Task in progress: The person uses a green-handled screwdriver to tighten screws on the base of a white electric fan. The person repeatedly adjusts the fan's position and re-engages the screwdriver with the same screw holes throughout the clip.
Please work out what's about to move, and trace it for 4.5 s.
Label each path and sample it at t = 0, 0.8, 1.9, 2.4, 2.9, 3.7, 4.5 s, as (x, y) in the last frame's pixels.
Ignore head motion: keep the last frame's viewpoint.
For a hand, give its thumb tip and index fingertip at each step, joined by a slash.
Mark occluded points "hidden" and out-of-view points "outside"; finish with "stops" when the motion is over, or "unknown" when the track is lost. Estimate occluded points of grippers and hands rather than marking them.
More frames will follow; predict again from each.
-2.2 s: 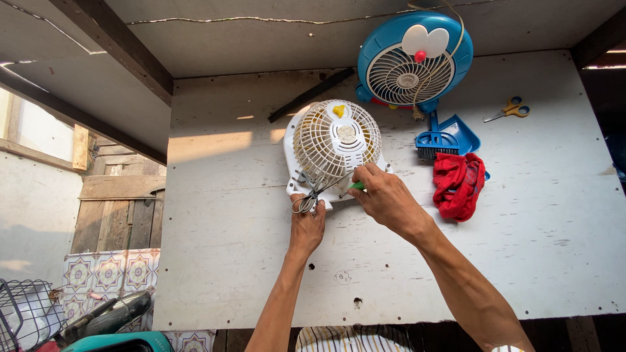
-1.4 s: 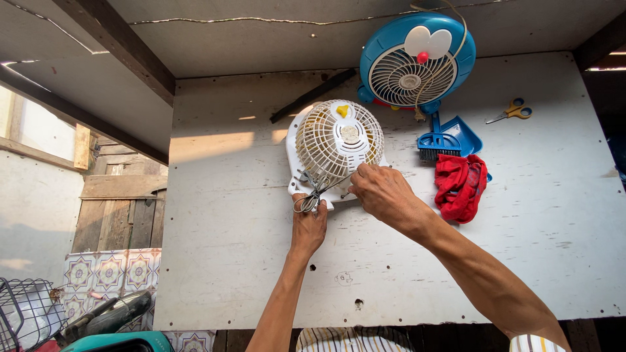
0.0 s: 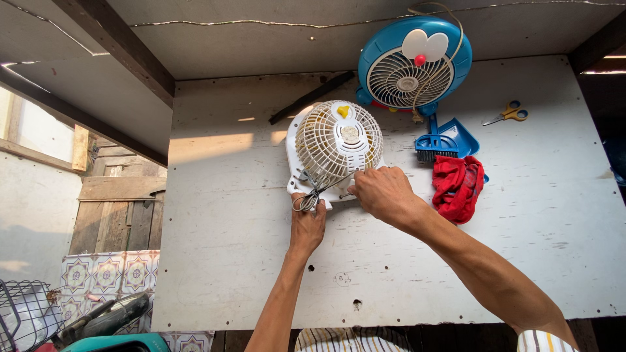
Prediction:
green-handled screwdriver: (350, 191) (351, 191) (348, 192) (349, 190) (353, 189) (298, 182) (298, 180)
left hand: (321, 201)/(310, 198) (322, 201)/(312, 198) (321, 203)/(309, 198) (321, 203)/(307, 200) (322, 207)/(279, 192) (286, 193)/(291, 187) (288, 193)/(291, 186)
right hand: (353, 192)/(369, 192) (359, 189)/(355, 181) (347, 191)/(360, 193) (351, 195)/(358, 189) (355, 197)/(360, 188) (300, 187)/(300, 179) (300, 185)/(302, 177)

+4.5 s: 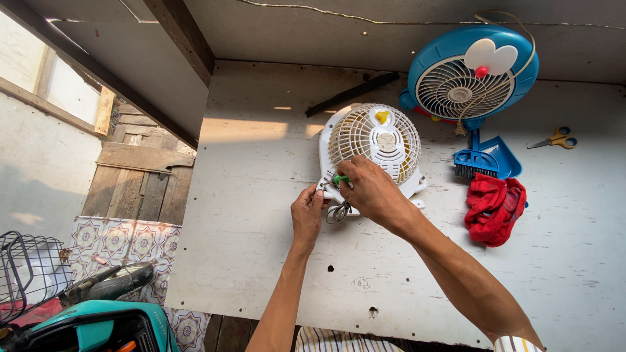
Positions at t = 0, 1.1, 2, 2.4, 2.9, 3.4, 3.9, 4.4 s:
right hand: (341, 185)/(342, 177) (327, 175)/(341, 173) (322, 174)/(333, 171) (324, 176)/(334, 171) (327, 177)/(333, 170) (326, 177)/(332, 170) (326, 179)/(331, 172) (325, 182)/(329, 174)

